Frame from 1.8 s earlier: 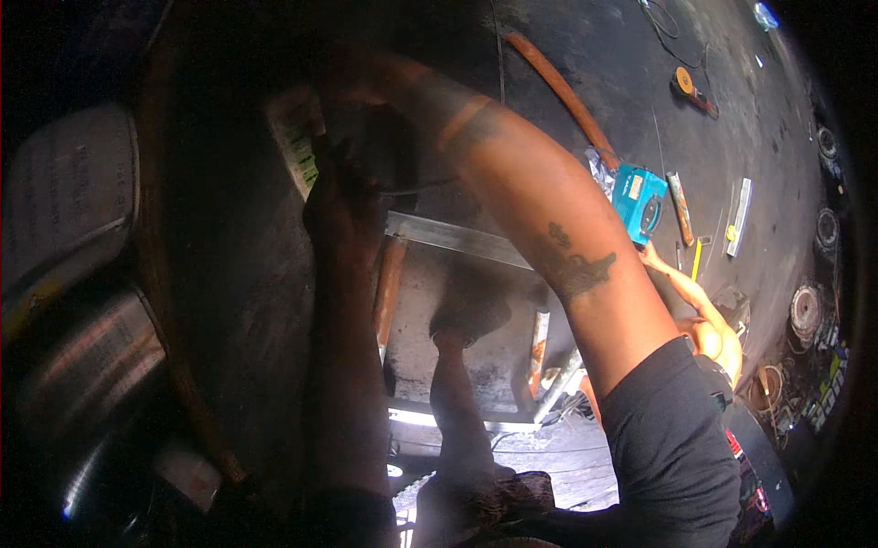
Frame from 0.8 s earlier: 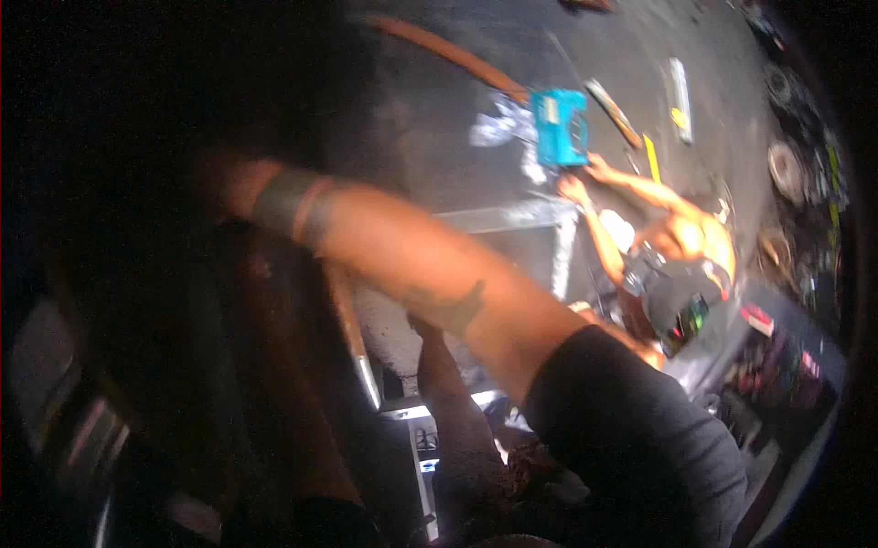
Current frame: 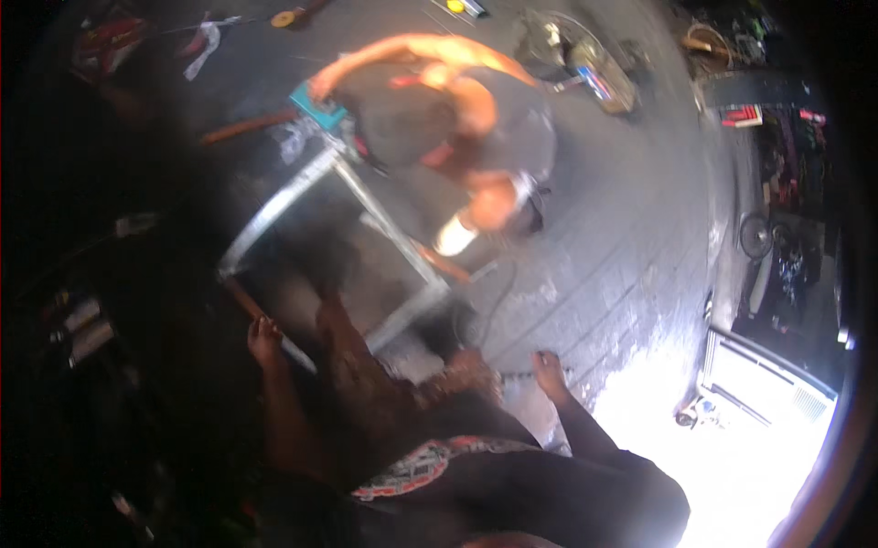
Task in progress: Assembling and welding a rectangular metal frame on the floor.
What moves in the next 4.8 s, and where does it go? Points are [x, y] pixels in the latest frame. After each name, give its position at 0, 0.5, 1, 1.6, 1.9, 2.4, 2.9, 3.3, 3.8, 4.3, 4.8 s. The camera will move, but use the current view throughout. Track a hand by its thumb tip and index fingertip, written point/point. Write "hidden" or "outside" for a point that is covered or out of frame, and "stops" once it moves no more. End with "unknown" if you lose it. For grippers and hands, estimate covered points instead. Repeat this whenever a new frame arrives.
rusty metal pipe with grey patches: [418, 249] [418, 249] [418, 249] [418, 249] [412, 248] [498, 344] [388, 303] [333, 267] [344, 263] [344, 257] [333, 240]
left hand: [261, 320]/[263, 315] [359, 396]/[345, 380] [486, 396]/[482, 387] [467, 388]/[461, 380] [475, 398]/[466, 391] [496, 386]/[501, 384] [419, 329]/[407, 316] [341, 264]/[332, 259] [338, 253]/[337, 244] [345, 247]/[346, 246] [333, 232]/[335, 232]
right hand: [534, 355]/[536, 353] [558, 378]/[562, 372] [483, 319]/[484, 313] [454, 263]/[454, 251] [463, 276]/[461, 266] [534, 389]/[532, 388] [451, 375]/[452, 353] [459, 339]/[457, 332] [497, 305]/[499, 301] [516, 333]/[520, 330] [520, 337]/[525, 334]

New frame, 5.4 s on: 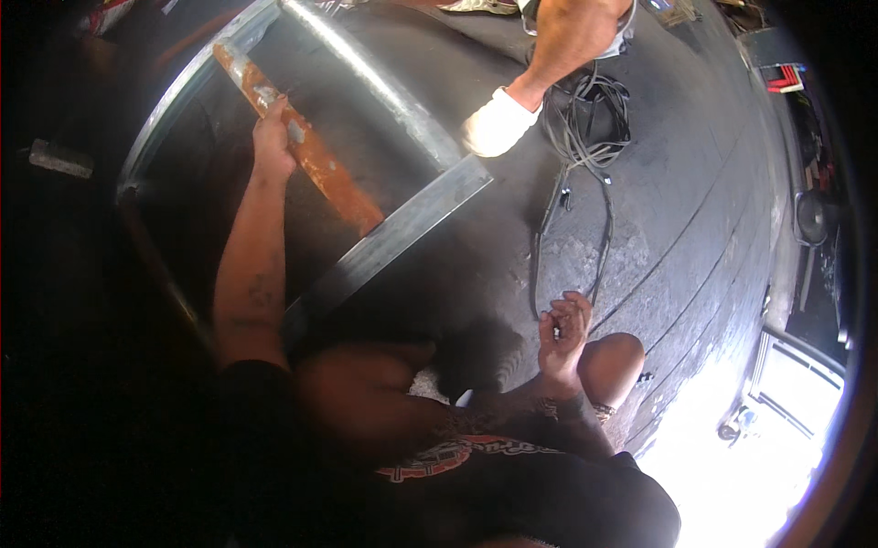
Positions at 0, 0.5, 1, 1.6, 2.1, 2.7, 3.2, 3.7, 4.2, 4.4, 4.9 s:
rusty metal pipe with grey patches: [298, 140] [307, 139] [311, 138] [305, 144] [306, 142] [317, 139] [328, 146] [330, 151] [327, 156] [317, 150] [304, 139]
right hand: [548, 318]/[554, 308] [433, 273]/[436, 260] [416, 246]/[418, 254] [411, 246]/[418, 253] [413, 247]/[417, 251] [423, 250]/[428, 252] [535, 303]/[538, 293] [420, 261]/[423, 262] [417, 259]/[423, 255] [411, 256]/[419, 253] [411, 253]/[416, 246]

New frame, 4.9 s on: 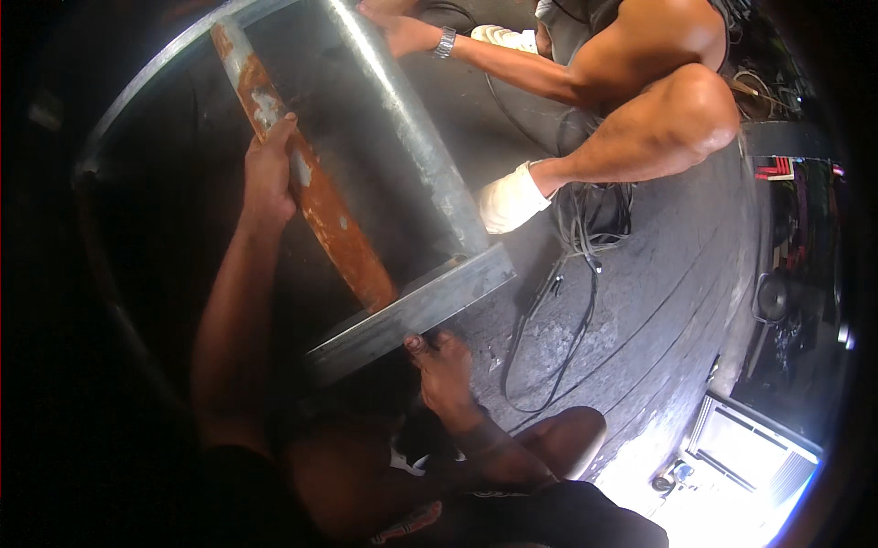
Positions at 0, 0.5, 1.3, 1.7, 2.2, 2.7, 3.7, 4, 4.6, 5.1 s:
rusty metal pipe with grey patches: [298, 164] [304, 155] [312, 164] [312, 159] [307, 159] [306, 163] [309, 173] [312, 172] [318, 181] [322, 182]
left hand: [293, 112]/[293, 125] [302, 104]/[300, 118] [292, 110]/[311, 124] [308, 112]/[314, 122] [312, 124]/[307, 127] [312, 121]/[305, 123] [309, 119]/[309, 123] [308, 120]/[310, 124] [305, 118]/[305, 123] [304, 109]/[305, 112]
right hand: [406, 339]/[412, 330] [401, 330]/[399, 321] [458, 369]/[454, 360] [402, 371]/[400, 351] [401, 354]/[401, 358] [400, 348]/[401, 351] [394, 350]/[399, 344] [397, 351]/[403, 345] [405, 340]/[412, 347] [407, 335]/[410, 334]

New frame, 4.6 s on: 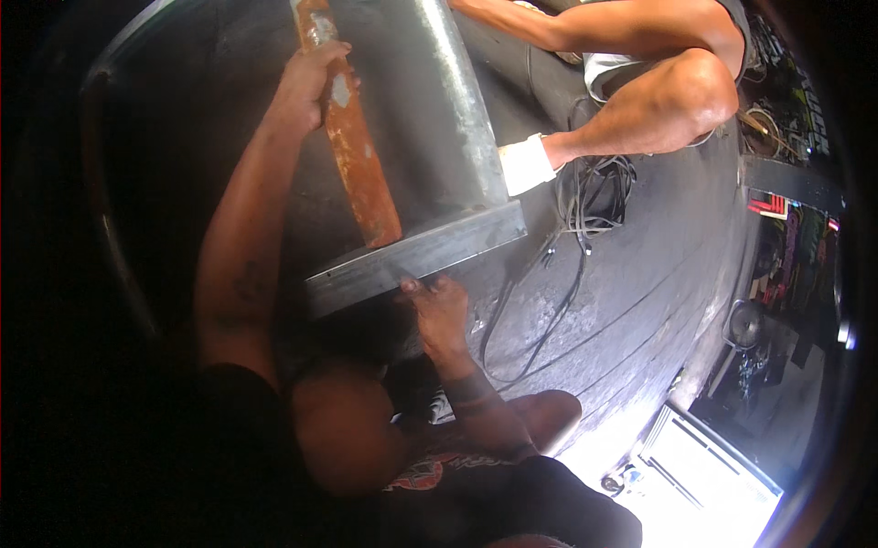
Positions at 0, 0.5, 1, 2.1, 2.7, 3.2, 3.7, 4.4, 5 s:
rusty metal pipe with grey patches: [343, 107] [347, 108] [334, 87] [324, 78] [319, 71] [317, 81] [320, 85] [328, 70] [326, 74]
left hand: [346, 42]/[341, 50] [348, 33]/[343, 39] [345, 37]/[339, 43] [339, 34]/[331, 41] [319, 32]/[321, 47] [331, 30]/[329, 38] [332, 34]/[328, 41] [343, 27]/[339, 32] [341, 28]/[338, 36]
right hand: [406, 277]/[411, 286] [409, 272]/[411, 273] [399, 270]/[406, 271] [391, 263]/[399, 258] [392, 257]/[396, 253] [284, 259]/[278, 238] [421, 332]/[416, 324] [476, 344]/[473, 341] [482, 346]/[479, 343]

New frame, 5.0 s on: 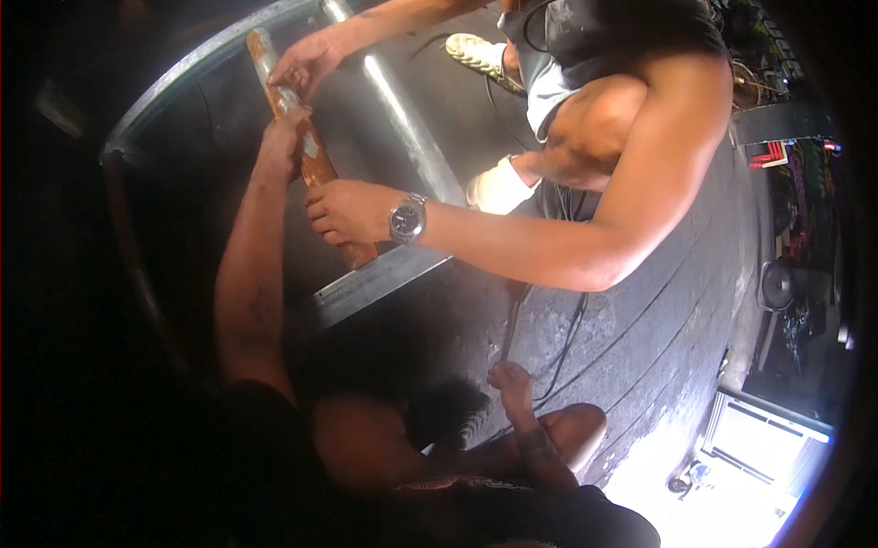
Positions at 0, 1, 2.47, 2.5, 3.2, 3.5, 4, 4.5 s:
rusty brown metal pipe: [217, 20] [217, 20] [217, 20] [217, 20] [217, 20] [214, 192] [209, 182] [210, 193]
left hand: [308, 108]/[309, 114] [305, 101]/[307, 111] [294, 191]/[273, 168] [290, 195]/[274, 171] [149, 175]/[132, 175] [206, 186]/[215, 192] [232, 205]/[228, 203] [232, 212]/[228, 213]
right hand: [498, 367]/[496, 366] [499, 368]/[497, 366] [516, 313]/[515, 307] [516, 313]/[515, 307] [534, 306]/[534, 300] [533, 315]/[530, 313] [536, 313]/[534, 309] [547, 321]/[545, 318]

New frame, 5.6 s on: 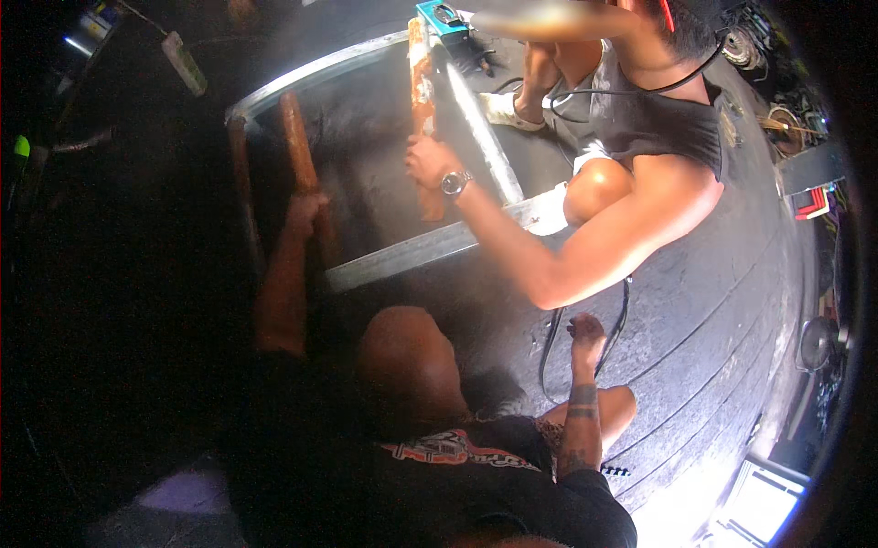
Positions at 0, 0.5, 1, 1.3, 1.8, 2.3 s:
rusty brown metal pipe: [307, 184] [322, 182] [321, 184] [354, 187] [358, 210] hidden
left hand: [326, 200]/[324, 200] [323, 198]/[319, 199] [319, 205]/[317, 197] [320, 196]/[318, 201] [328, 176]/[327, 174] [510, 169]/[507, 151]

